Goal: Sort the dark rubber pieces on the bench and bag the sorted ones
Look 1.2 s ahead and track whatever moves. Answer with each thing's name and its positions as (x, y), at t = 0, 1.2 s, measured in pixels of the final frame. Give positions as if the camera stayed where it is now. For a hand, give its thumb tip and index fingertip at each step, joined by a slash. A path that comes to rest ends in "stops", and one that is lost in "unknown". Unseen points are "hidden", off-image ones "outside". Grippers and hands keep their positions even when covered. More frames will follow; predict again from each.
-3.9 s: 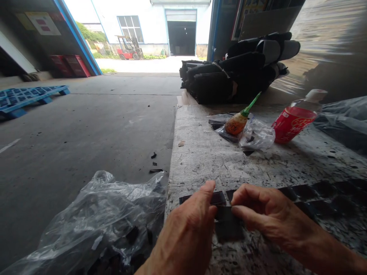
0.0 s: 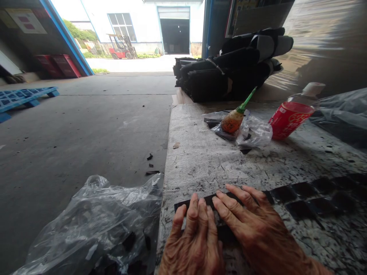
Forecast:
left hand: (213, 232)/(210, 210) (172, 218)/(185, 197)
right hand: (227, 216)/(213, 204) (232, 211)/(215, 205)

